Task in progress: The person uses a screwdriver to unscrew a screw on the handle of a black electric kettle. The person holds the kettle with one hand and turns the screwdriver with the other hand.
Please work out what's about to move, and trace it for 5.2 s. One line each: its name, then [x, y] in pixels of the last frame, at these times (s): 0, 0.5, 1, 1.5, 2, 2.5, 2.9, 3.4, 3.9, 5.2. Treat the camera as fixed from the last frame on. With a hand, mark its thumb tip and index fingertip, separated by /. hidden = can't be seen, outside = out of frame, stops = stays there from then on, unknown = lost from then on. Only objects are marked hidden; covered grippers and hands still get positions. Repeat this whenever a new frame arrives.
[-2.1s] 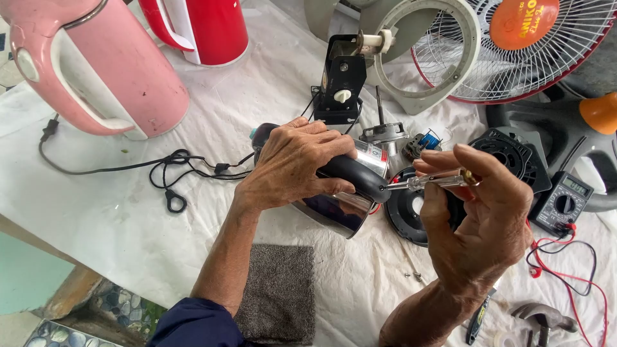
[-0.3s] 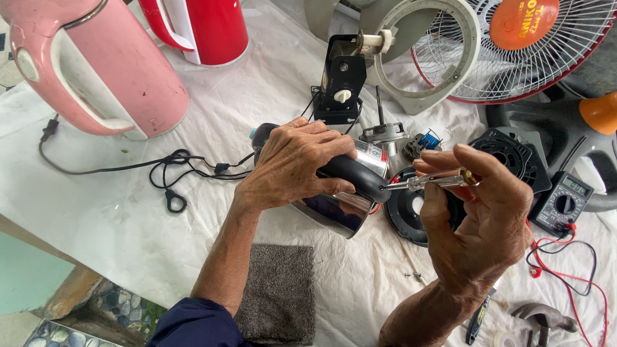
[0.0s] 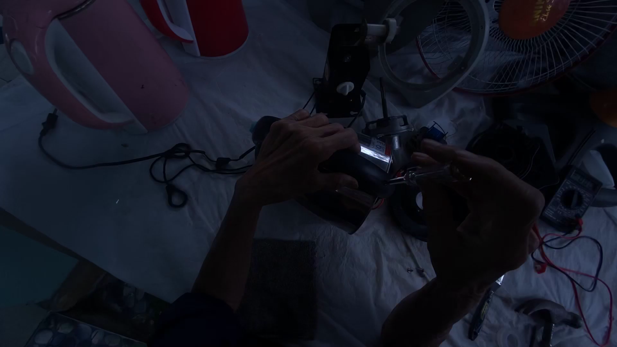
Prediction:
right hand: [431, 169]/[460, 156] [419, 175]/[466, 164] [426, 173]/[476, 161] [425, 181]/[473, 166] [430, 177]/[479, 157] [416, 179]/[459, 158] [410, 177]/[447, 152] [411, 174]/[445, 150] [408, 176]/[453, 158] [444, 187]/[457, 161]

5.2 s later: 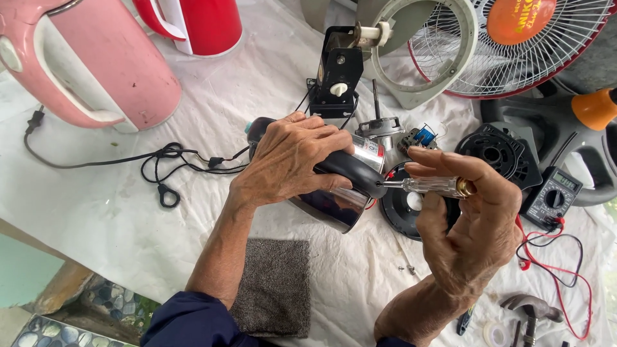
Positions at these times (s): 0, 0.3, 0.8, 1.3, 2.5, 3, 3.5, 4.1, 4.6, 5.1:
right hand: [435, 189]/[448, 164] [414, 183]/[461, 165] [437, 182]/[454, 166] [435, 174]/[454, 165] [430, 168]/[458, 161] [427, 178]/[458, 165] [423, 177]/[459, 164] [428, 173]/[459, 163] [424, 174]/[451, 164] [413, 180]/[446, 170]

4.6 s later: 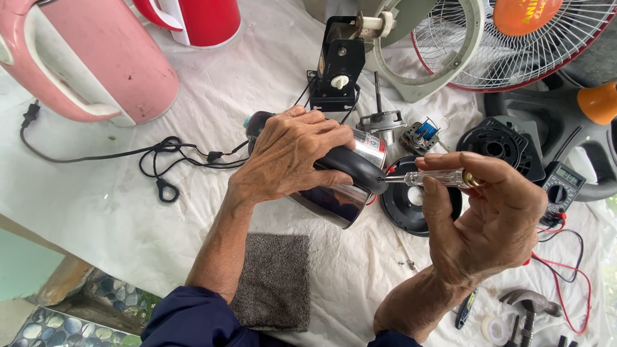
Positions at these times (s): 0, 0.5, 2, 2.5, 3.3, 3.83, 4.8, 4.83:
right hand: [426, 170]/[454, 161] [414, 177]/[449, 167] [415, 178]/[470, 172] [423, 175]/[466, 170] [432, 164]/[488, 166] [428, 160]/[499, 158] [423, 172]/[464, 165] [422, 174]/[459, 164]

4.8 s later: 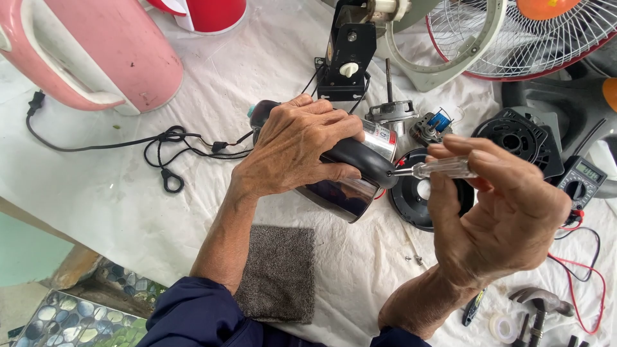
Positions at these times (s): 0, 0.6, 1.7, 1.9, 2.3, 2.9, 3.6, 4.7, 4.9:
right hand: [434, 169]/[476, 159] [424, 163]/[465, 151] [424, 171]/[471, 157] [434, 163]/[481, 152] [442, 165]/[490, 152] [423, 168]/[477, 158] [427, 166]/[482, 158] [439, 168]/[490, 153] [441, 166]/[491, 151]

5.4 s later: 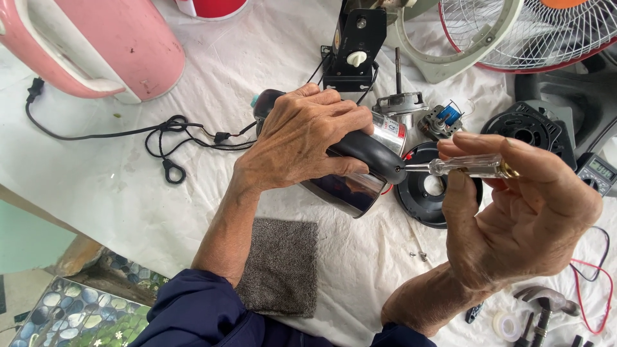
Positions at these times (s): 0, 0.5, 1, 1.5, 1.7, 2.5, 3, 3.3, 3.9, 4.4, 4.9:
right hand: [456, 158]/[519, 149] [459, 156]/[523, 150] [458, 155]/[522, 144] [460, 156]/[527, 149] [461, 157]/[532, 150] [457, 154]/[525, 148] [451, 151]/[520, 147] [449, 153]/[517, 149] [433, 157]/[488, 145] [438, 163]/[493, 157] [428, 164]/[498, 157]

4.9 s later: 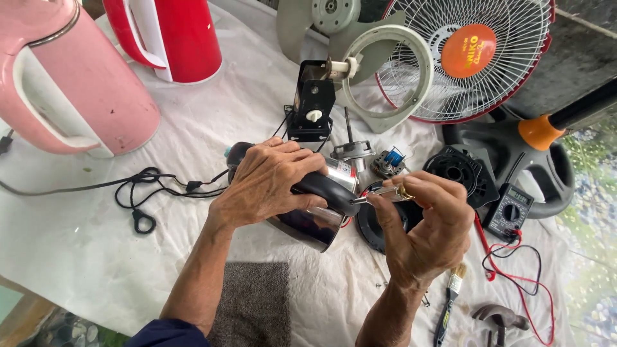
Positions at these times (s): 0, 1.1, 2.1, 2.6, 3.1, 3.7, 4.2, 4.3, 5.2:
clear-handled tester screwdriver: [386, 195] [385, 195] [380, 192] [375, 201] [384, 194] stops
right hand: [371, 195]/[416, 186] [380, 197]/[416, 195] [381, 194]/[409, 184] [380, 197]/[408, 185] [382, 193]/[413, 180] [375, 194]/[410, 182] [380, 192]/[405, 182] [385, 198]/[402, 181] [372, 199]/[404, 183]

